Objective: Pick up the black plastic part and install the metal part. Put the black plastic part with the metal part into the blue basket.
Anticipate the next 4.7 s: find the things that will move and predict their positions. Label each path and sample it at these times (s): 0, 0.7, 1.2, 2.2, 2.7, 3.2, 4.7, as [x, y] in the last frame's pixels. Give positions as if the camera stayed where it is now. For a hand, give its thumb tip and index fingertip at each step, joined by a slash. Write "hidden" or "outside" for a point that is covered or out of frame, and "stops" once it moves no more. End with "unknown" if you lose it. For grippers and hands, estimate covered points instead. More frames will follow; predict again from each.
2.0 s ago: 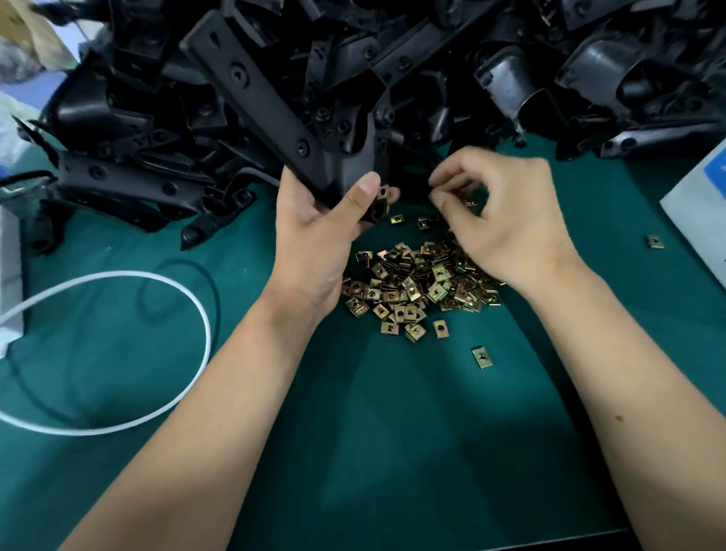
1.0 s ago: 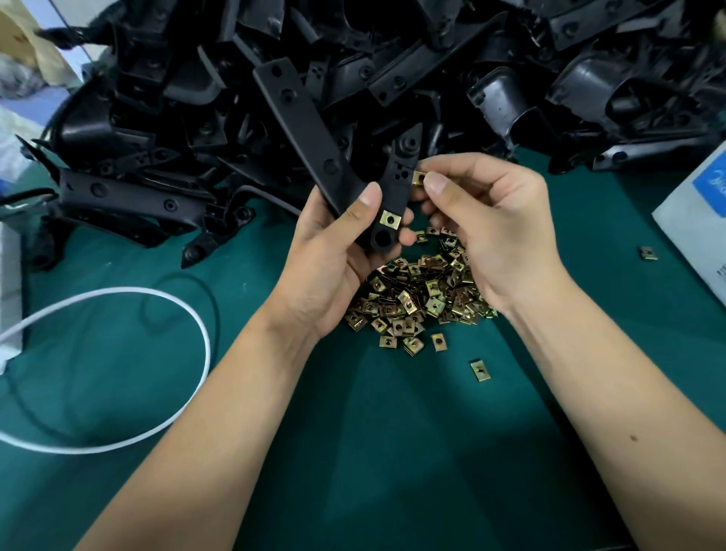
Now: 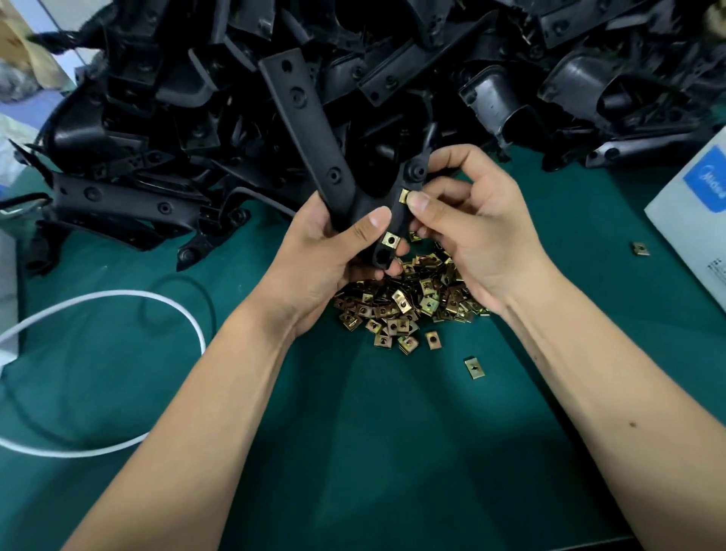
black plastic bracket: [335, 176] [362, 148] outside outside outside hidden hidden
left hand: [384, 212]/[385, 200] [406, 202]/[375, 160] outside outside outside [465, 191]/[459, 194] [323, 145]/[346, 173]
right hand: [410, 201]/[423, 174] [404, 175]/[412, 219] outside outside outside [478, 194]/[467, 211] [430, 190]/[410, 195]

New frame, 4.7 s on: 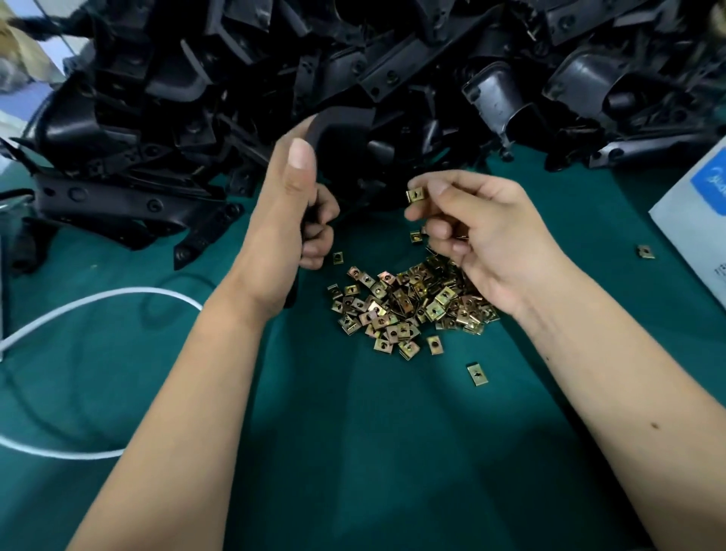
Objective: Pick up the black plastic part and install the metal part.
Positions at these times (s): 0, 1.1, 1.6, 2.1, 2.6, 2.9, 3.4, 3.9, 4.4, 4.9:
black plastic bracket: [331, 153] [324, 265] [332, 284] [337, 237] [340, 237] [326, 231] [325, 233] [326, 232] [315, 226] [320, 231]
brass clip nut: [415, 195] [392, 214] [389, 223] [369, 205] [372, 205] [357, 197] [358, 196] [360, 196] [343, 187] [351, 194]
left hand: [321, 142]/[345, 171] [364, 225]/[372, 223] [384, 233]/[389, 238] [380, 258]/[375, 226] [387, 263]/[374, 225] [372, 252]/[361, 216] [377, 254]/[362, 219] [373, 252]/[364, 212] [358, 243]/[353, 211] [366, 251]/[360, 213]
right hand: [431, 190]/[411, 194] [402, 218]/[398, 210] [396, 226]/[408, 215] [431, 218]/[426, 213] [405, 231]/[411, 224] [404, 227]/[391, 220] [394, 235]/[389, 229] [391, 221]/[385, 235] [410, 220]/[402, 215] [385, 233]/[386, 227]

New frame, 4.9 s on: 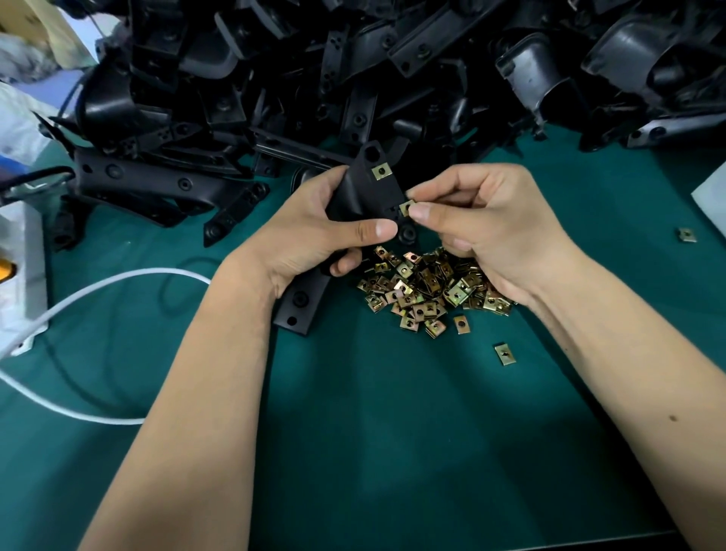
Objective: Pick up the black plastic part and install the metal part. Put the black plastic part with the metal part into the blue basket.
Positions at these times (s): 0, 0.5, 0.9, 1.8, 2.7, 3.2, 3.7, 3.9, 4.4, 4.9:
black plastic bracket: [351, 207] [359, 211] [361, 214] [355, 241] hidden outside outside outside hidden hidden
black plastic bracket: [312, 153] [312, 153] [312, 153] [312, 153] hidden hidden hidden hidden hidden [322, 180]
brass clip nut: [381, 170] [394, 180] [396, 181] hidden hidden hidden hidden hidden hidden hidden
left hand: [396, 228]/[388, 191] [405, 238]/[395, 198] [410, 237]/[396, 200] [385, 170]/[398, 171] outside outside outside outside [501, 156]/[516, 152] [347, 177]/[315, 165]
right hand: [415, 211]/[415, 205] [412, 223]/[421, 200] [410, 219]/[420, 201] [399, 213]/[404, 207] outside outside outside outside [517, 180]/[503, 193] [360, 246]/[390, 244]

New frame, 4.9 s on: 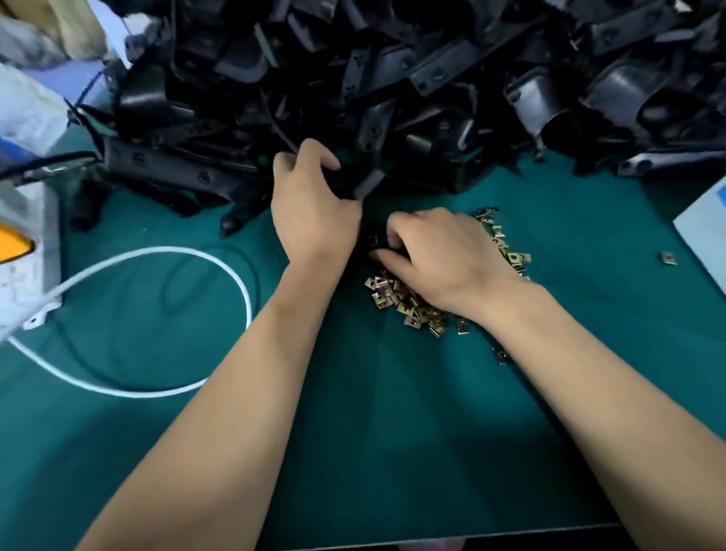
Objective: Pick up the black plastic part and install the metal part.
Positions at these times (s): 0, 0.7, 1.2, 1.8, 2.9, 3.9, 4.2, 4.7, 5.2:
black plastic bracket: [340, 182] [343, 98] [398, 186] [409, 210] [411, 208] [409, 213] [412, 215] [418, 216] [387, 198]
brass clip nut: hidden [424, 206] [449, 190] [453, 198] [446, 209] [443, 213] [441, 217] [437, 220] [409, 196]
left hand: [361, 182]/[332, 168] [352, 94]/[350, 94] [436, 207]/[374, 204] [448, 229]/[396, 218] [448, 229]/[402, 218] [446, 229]/[396, 222] [447, 234]/[395, 223] [452, 237]/[410, 203] [425, 210]/[387, 203]
right hand: [370, 246]/[398, 246] [434, 205]/[417, 202] [452, 206]/[445, 183] [461, 200]/[458, 200] [454, 211]/[447, 200] [448, 212]/[450, 212] [448, 218]/[449, 216] [442, 216]/[444, 230] [436, 235]/[440, 229]

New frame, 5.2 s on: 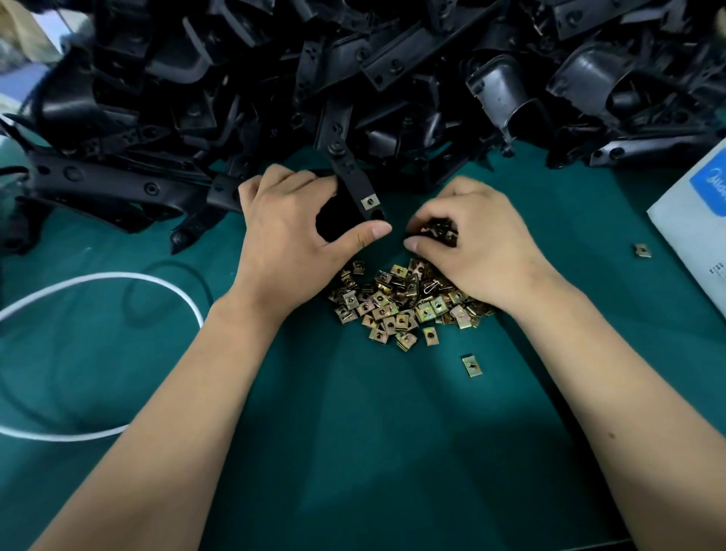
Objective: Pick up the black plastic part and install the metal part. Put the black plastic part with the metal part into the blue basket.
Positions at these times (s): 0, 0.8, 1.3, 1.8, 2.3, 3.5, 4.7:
black plastic bracket: [340, 207] [374, 236] [382, 238] [397, 240] [403, 241] [480, 197] outside
brass clip nut: [370, 201] [408, 238] [412, 241] [415, 246] [420, 250] hidden hidden
brass clip nut: hidden [414, 200] [415, 197] [410, 204] [407, 209] [485, 147] hidden
left hand: [386, 216]/[348, 208] [422, 257]/[380, 233] [424, 256]/[380, 241] [423, 261]/[381, 235] [427, 265]/[386, 226] [489, 216]/[436, 191] outside
right hand: [403, 240]/[407, 233] [416, 204]/[423, 191] [422, 200]/[422, 188] [416, 206]/[423, 180] [407, 208]/[412, 214] [476, 175]/[474, 171] outside

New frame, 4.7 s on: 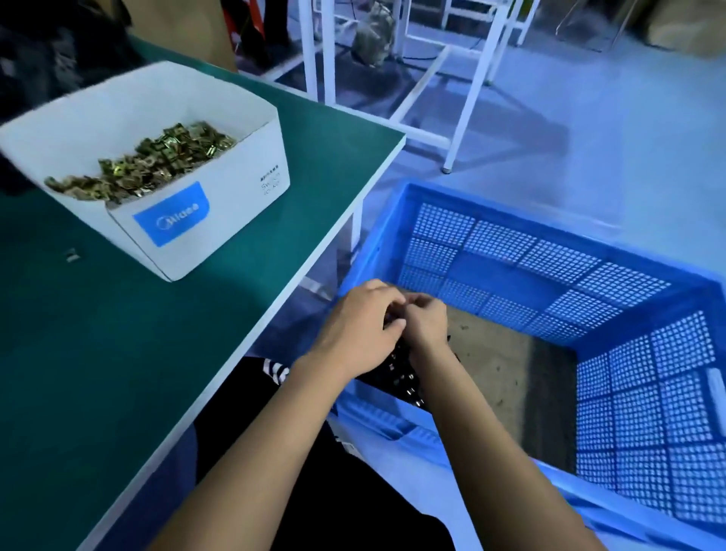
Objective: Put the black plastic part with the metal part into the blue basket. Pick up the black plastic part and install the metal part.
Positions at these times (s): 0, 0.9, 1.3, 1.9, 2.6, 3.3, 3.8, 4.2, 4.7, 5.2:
left hand: [400, 318]/[403, 302] outside outside outside outside outside outside outside outside outside
right hand: [395, 307]/[393, 305] outside outside outside outside outside outside outside outside outside

